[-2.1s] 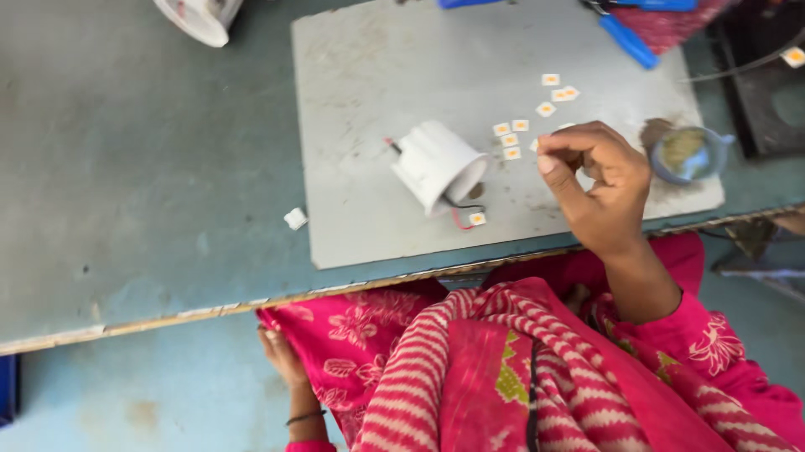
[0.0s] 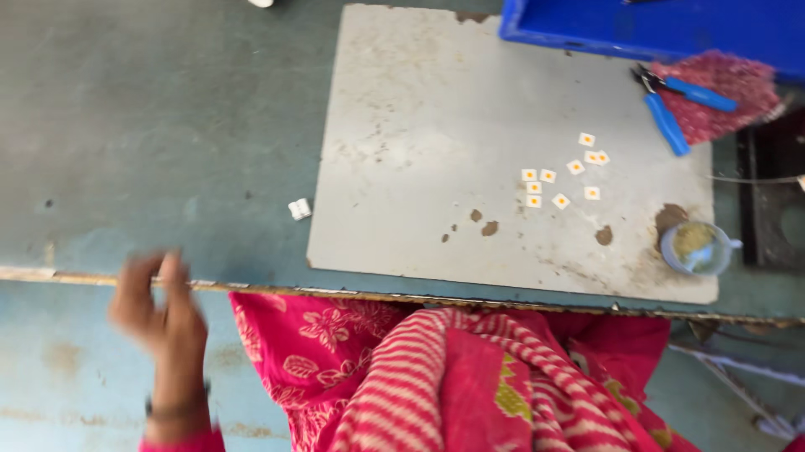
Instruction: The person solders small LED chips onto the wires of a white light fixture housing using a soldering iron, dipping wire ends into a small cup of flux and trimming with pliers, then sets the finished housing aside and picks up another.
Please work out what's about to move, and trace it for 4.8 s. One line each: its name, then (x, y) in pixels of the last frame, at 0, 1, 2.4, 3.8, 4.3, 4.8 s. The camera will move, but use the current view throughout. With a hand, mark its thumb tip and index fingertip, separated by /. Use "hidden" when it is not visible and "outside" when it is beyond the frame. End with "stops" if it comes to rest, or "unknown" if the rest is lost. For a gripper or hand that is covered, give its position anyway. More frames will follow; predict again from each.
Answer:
white light fixture housing: hidden outside (474, 175) (469, 194) stops
left hand: (170, 261)/(172, 267) outside (476, 255)/(500, 215) (522, 243)/(507, 234) (520, 241)/(503, 232) (531, 246)/(522, 240)

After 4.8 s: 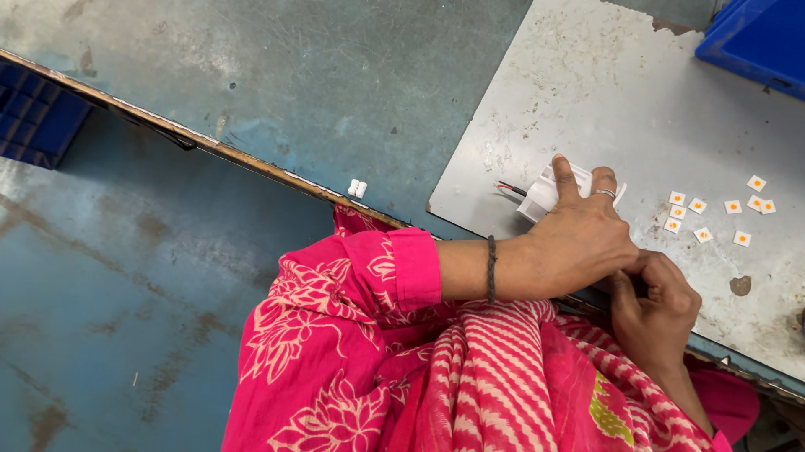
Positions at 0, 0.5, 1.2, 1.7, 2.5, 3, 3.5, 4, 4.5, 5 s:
white light fixture housing: (562, 193) (546, 188) (542, 187) (558, 196) (566, 194) (549, 193) (549, 188) (540, 184) (535, 177) (552, 208)
blue-handled cutting pliers: outside outside outside outside outside outside outside outside (733, 260) (607, 339)
left hand: (611, 253)/(603, 247) (570, 235)/(579, 238) (590, 241)/(594, 234) (640, 239)/(651, 226) (646, 241)/(665, 231) (603, 249)/(593, 243) (587, 238)/(592, 242) (581, 237)/(583, 241) (588, 226)/(587, 231) (595, 274)/(600, 270)
right hand: (616, 268)/(624, 273) (622, 282)/(641, 255) (608, 255)/(610, 249) (651, 253)/(655, 255) (658, 262)/(663, 266) (621, 267)/(632, 255) (612, 261)/(616, 253) outside outside (613, 348)/(581, 314)

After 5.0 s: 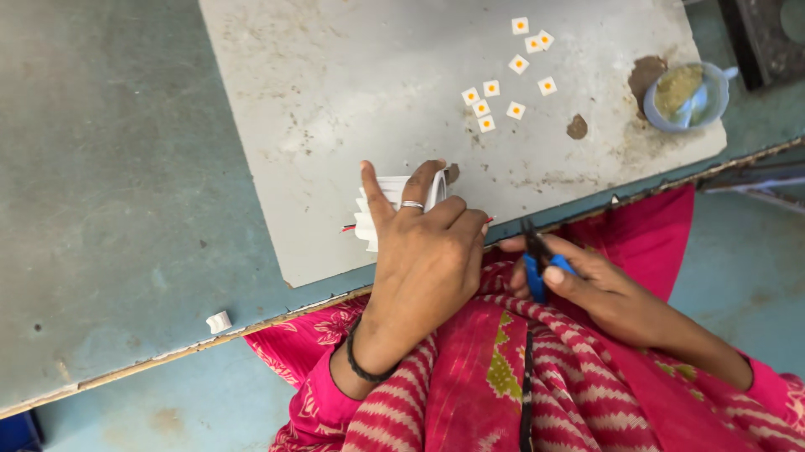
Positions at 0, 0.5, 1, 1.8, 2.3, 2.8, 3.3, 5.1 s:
white light fixture housing: (395, 206) (412, 207) (413, 201) (416, 198) (421, 198) (423, 193) (424, 192) (438, 178)
left hand: (476, 232)/(479, 222) (492, 246)/(499, 234) (496, 242)/(492, 239) (508, 246)/(494, 237) (502, 238)/(494, 238) (508, 244)/(495, 241) (511, 237)/(493, 237) (481, 218)/(499, 183)

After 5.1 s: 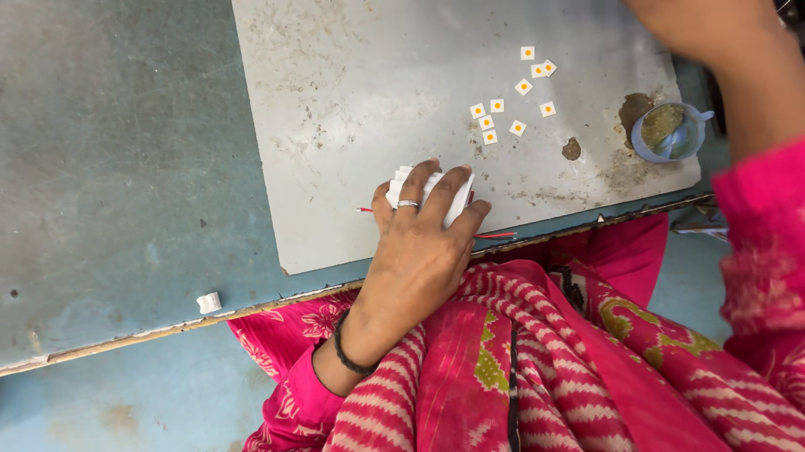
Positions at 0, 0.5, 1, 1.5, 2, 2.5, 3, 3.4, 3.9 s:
white light fixture housing: (428, 195) (436, 182) (441, 186) (452, 207) (446, 205) (449, 186) (452, 163) stops
small blue flux cup: (668, 132) (668, 132) (668, 132) (668, 132) (668, 132) (629, 143) (548, 184) (544, 187) (543, 191)
left hand: (463, 236)/(482, 205) (483, 229)/(489, 218) (485, 226)/(485, 214) (506, 231)/(503, 224) (501, 232)/(497, 228) (494, 220)/(490, 213) (514, 204)/(507, 195) stops

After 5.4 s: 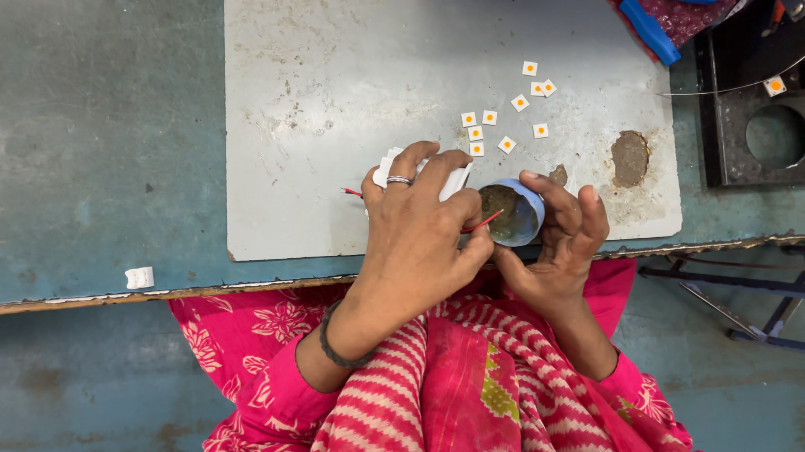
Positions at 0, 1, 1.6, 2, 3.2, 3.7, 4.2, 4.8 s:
white light fixture housing: (419, 176) (421, 180) (373, 139) (377, 166) (383, 168) (371, 169) (372, 169) (367, 164)
small blue flux cup: (509, 212) (614, 183) (649, 169) stops
small square LED chip: (507, 144) (507, 144) (501, 147) (476, 208) (441, 223) (444, 221) (439, 225) (434, 223)
left hand: (477, 232)/(466, 224) (478, 226)/(475, 218) (418, 198)/(414, 199) (419, 230)/(422, 223) (417, 244)/(416, 235) (400, 251)/(413, 224) (405, 252)/(418, 223) (399, 244)/(410, 219)
right hand: (490, 239)/(588, 191) (574, 206)/(706, 161) (525, 166)/(523, 112) (504, 216)/(507, 169) (452, 227)/(461, 176) (452, 222)/(464, 174) (447, 228)/(462, 178) (441, 226)/(461, 174)

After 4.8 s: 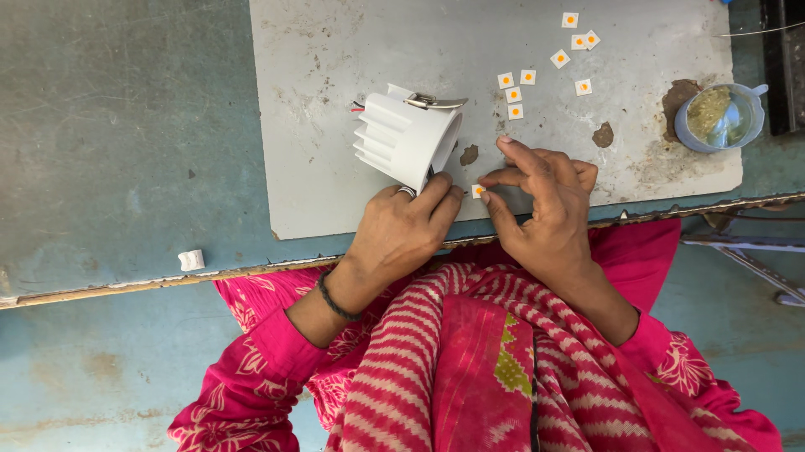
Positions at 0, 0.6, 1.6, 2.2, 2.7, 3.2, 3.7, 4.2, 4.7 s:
white light fixture housing: (407, 138) (422, 142) (426, 126) (435, 107) (446, 83) (422, 126) (405, 132) (411, 125) (412, 121)
small square LED chip: (479, 191) (480, 187) (465, 177) stops
blue-handled soldering iron: hidden hidden hidden hidden hidden hidden (798, 199) outside outside
left hand: (443, 215)/(453, 189) (456, 218)/(452, 214) (457, 202)/(451, 199) (463, 183)/(452, 181) (474, 161)/(475, 156) (444, 203)/(439, 208) (439, 200)/(437, 189) stops
right hand: (483, 194)/(506, 139) (484, 192)/(506, 135) (579, 179)/(631, 128) unknown

